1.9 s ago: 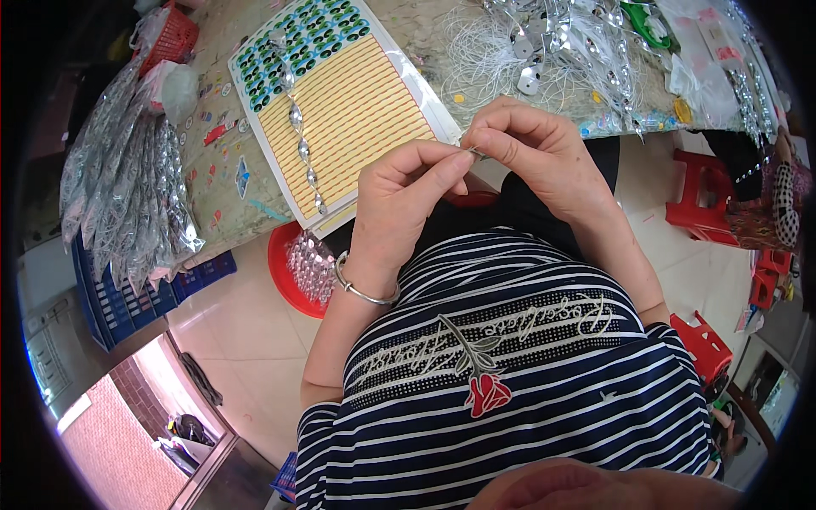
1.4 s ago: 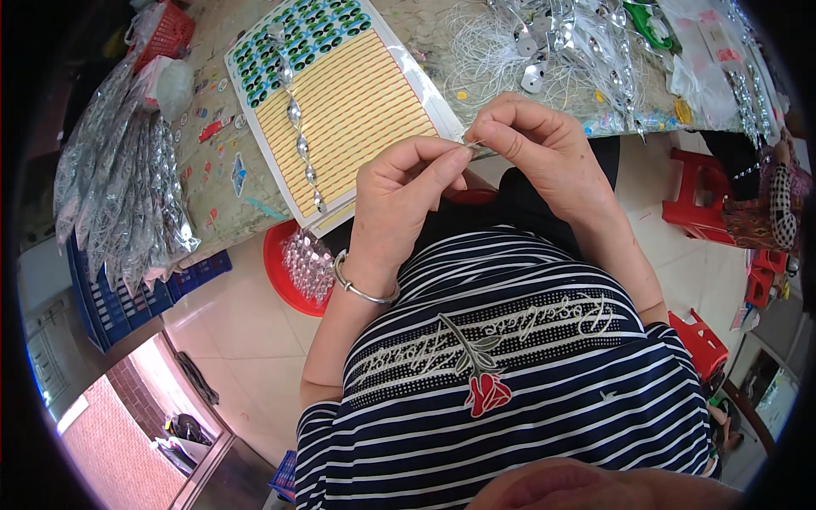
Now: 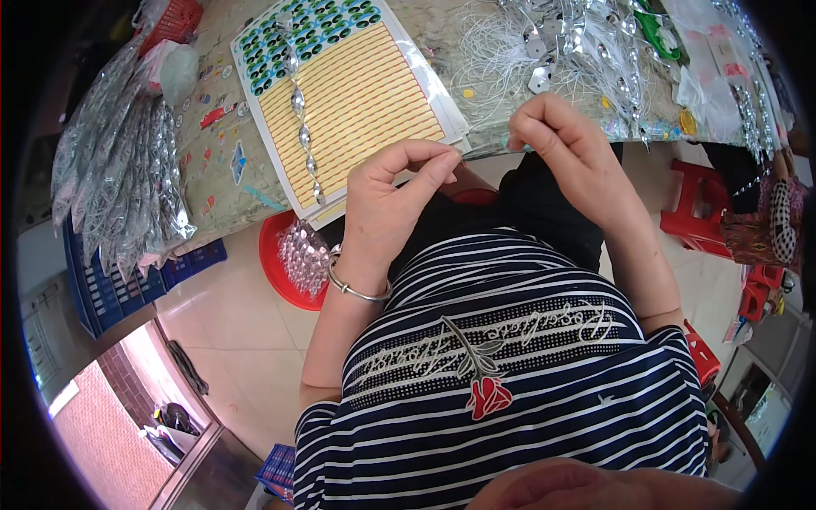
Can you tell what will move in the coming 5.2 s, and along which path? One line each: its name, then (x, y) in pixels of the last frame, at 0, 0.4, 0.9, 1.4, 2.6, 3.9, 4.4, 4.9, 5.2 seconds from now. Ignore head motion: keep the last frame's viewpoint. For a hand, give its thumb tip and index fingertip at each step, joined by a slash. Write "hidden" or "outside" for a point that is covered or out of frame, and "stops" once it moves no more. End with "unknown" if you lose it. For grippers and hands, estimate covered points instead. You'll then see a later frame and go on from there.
thin white string: (486, 150) (462, 144) (479, 131) (467, 159) (454, 152) (463, 160) (464, 159) (473, 156) (466, 164)
left hand: (449, 160)/(449, 150) (448, 157)/(453, 149) (448, 160)/(453, 153) (464, 172)/(462, 176) (449, 168)/(452, 160) (456, 170)/(461, 165) (455, 171)/(458, 168) (460, 175)/(467, 171) (456, 180)/(464, 177)
right hand: (517, 130)/(521, 137) (488, 152)/(488, 152) (481, 163)/(483, 156) (471, 146)/(467, 152) (473, 161)/(475, 148) (479, 159)/(472, 159) (480, 167)/(475, 163) (489, 144)/(482, 149) (529, 74)/(524, 88)

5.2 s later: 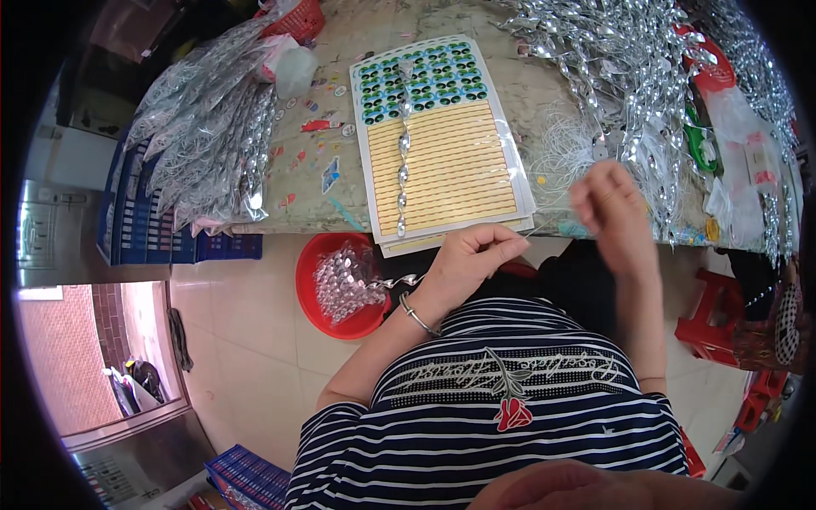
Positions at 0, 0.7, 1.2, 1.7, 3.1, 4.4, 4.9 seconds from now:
silver spiral ornament: (408, 279) (388, 307) (396, 183) (374, 165) (395, 164) stops
silver spiral ornament: hidden hidden hidden hidden (576, 150) (498, 203) (482, 208)
thin white string: hidden (543, 235) hidden hidden hidden (581, 212) (531, 218)
left hand: (521, 246)/(526, 246) (503, 285)/(513, 271) (390, 214)/(399, 218) (369, 139)/(363, 125) (496, 148)/(496, 112) (523, 222)/(519, 193) (510, 228)/(507, 220)
right hand: (594, 175)/(589, 185) (585, 151)/(584, 168) (569, 135)/(557, 139) (644, 98)/(637, 98) (582, 167)/(567, 152) (571, 196)/(569, 202) (548, 230)/(545, 219)

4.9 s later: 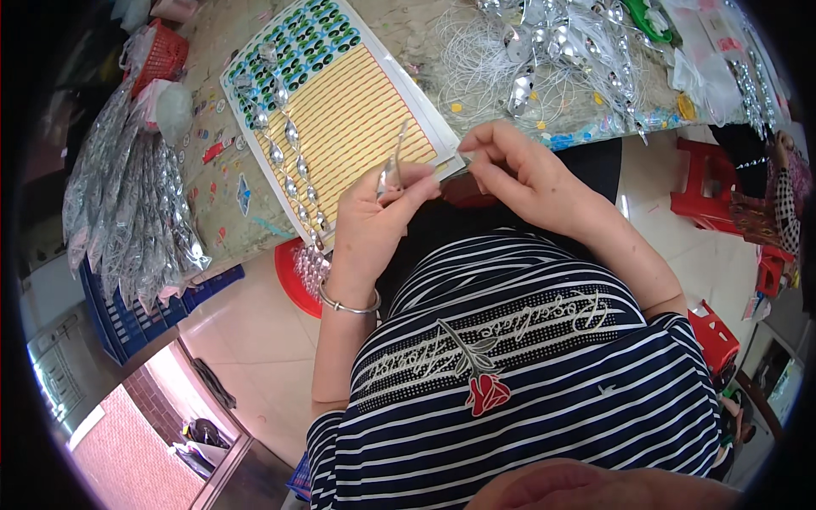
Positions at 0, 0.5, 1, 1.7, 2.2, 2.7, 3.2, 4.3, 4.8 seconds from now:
silver spiral ornament: (390, 173) (401, 171) (394, 172) (430, 148) (427, 151) (423, 153) (424, 158) (439, 177) (443, 185)
thin white string: (453, 162) (455, 168) (448, 177) (458, 150) (450, 130) (450, 129) (450, 133) (453, 147) (470, 142)
left hand: (430, 185)/(426, 174) (444, 185)/(439, 168) (437, 182)/(434, 179) (434, 184)/(422, 138) (440, 191)/(426, 143) (438, 193)/(419, 146) (437, 198)/(424, 151) (447, 206)/(438, 149) (445, 210)/(450, 154)
right hand: (477, 170)/(471, 156) (471, 168)/(454, 144) (461, 188)/(456, 171) (476, 158)/(473, 157) (476, 141)/(476, 137) (480, 137)/(480, 134) (477, 138)/(476, 132) (465, 159)/(469, 155) (474, 153)/(467, 147)

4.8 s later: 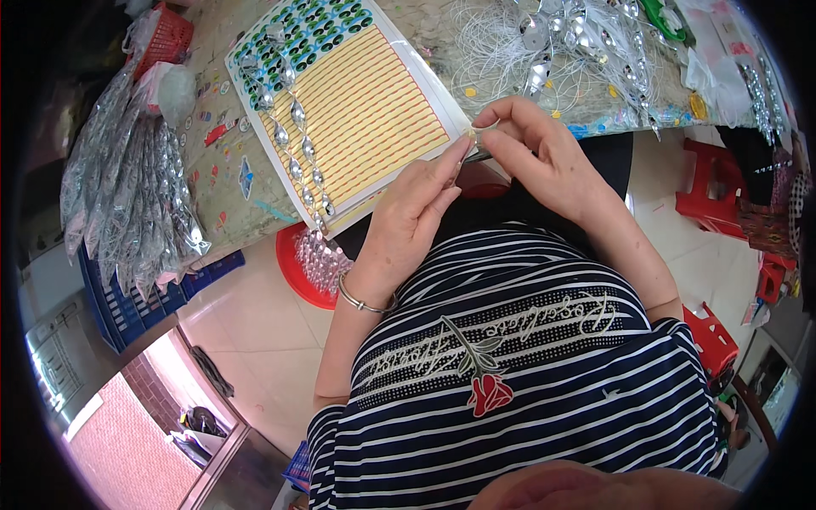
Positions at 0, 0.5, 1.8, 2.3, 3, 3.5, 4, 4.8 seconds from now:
silver spiral ornament: (455, 170) (466, 182) (468, 203) (446, 199) (431, 195) (418, 195) (405, 209) (345, 270)
thin white string: (485, 126) hidden (489, 185) (470, 184) (471, 170) (472, 158) (469, 148) (498, 145)
left hand: (456, 196)/(463, 138) (464, 216)/(495, 176) (466, 223)/(464, 172) (460, 211)/(472, 186) (463, 190)/(467, 175) (412, 189)/(412, 186) (423, 163)/(423, 155) (456, 186)/(458, 183)
right hand: (488, 138)/(481, 132) (482, 139)/(471, 166) (489, 170)/(488, 176) (473, 170)/(475, 176) (455, 173)/(458, 170) (533, 134)/(532, 128) (526, 147)/(520, 140) (545, 114)/(545, 104)

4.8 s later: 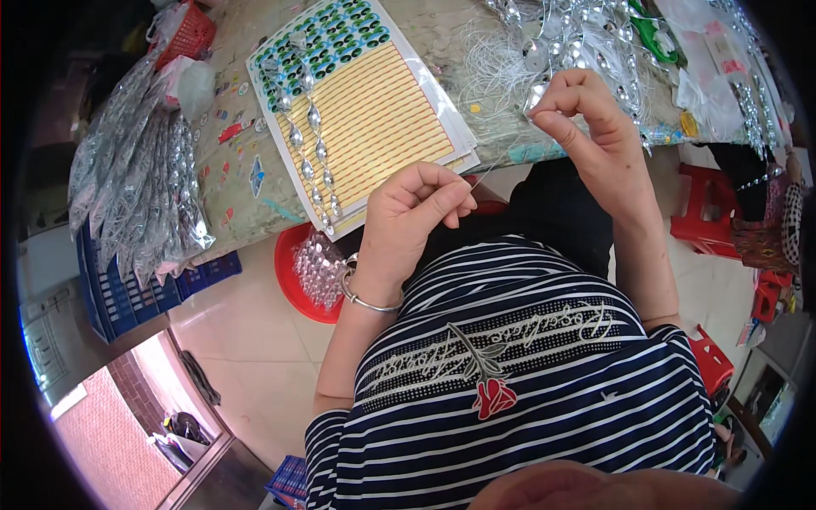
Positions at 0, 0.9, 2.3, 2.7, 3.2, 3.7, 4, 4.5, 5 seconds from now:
thin white string: (500, 152) (467, 178) (472, 197) (477, 199) (469, 171) (478, 169) (472, 174) stops
left hand: (460, 188)/(462, 187) (457, 193)/(459, 191) (461, 205)/(462, 203) (464, 209)/(466, 207) (452, 193)/(461, 179) (462, 183)/(468, 178) (459, 188)/(467, 184) (463, 189)/(471, 188) (457, 185)/(468, 181)
right hand: (542, 124)/(542, 116) (472, 185)/(463, 191) (476, 181)/(470, 179) (468, 184)/(463, 183) (487, 154)/(481, 157) (493, 152)/(475, 159) (496, 161)/(478, 167) (488, 172)/(478, 170) (489, 173)/(485, 174)

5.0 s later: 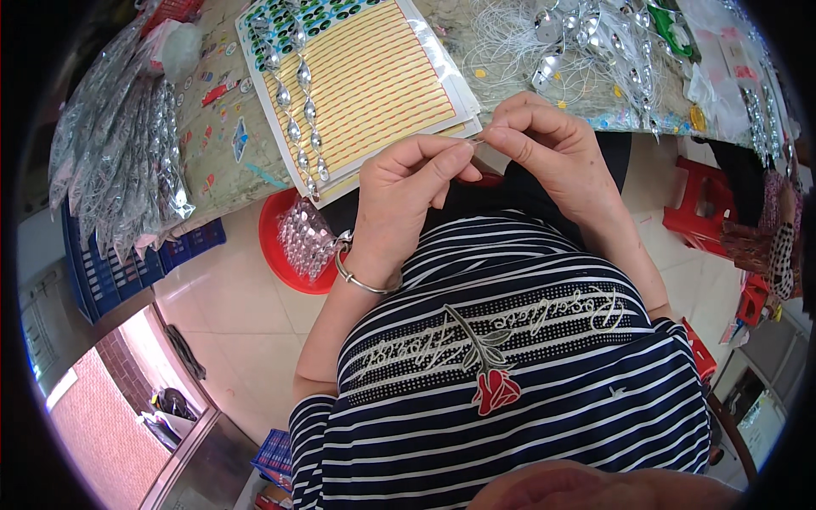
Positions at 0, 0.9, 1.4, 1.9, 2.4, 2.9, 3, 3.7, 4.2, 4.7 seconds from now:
silver spiral ornament: (344, 238) (341, 238) (340, 237) (340, 239) hidden hidden hidden (406, 177) (415, 180) (348, 246)
thin white string: (477, 143) (478, 142) (497, 157) (470, 133) (455, 139) (468, 143) (468, 146) (451, 142) (458, 143) (462, 142)
left hand: (459, 151)/(471, 148) (464, 163)/(467, 154) (458, 161)/(462, 152) (454, 153)/(460, 142) (449, 142)/(458, 143) (459, 158)/(462, 159) (459, 159)/(462, 160) (451, 154)/(451, 151) stops
right hand: (497, 140)/(491, 141) (510, 121)/(509, 114) (534, 147)/(530, 162) (498, 142)/(494, 142) (472, 166)/(468, 152) (480, 137)/(482, 136) (474, 138)/(475, 138) (478, 145)/(470, 136) (479, 150)/(476, 139) (476, 151)/(475, 143)

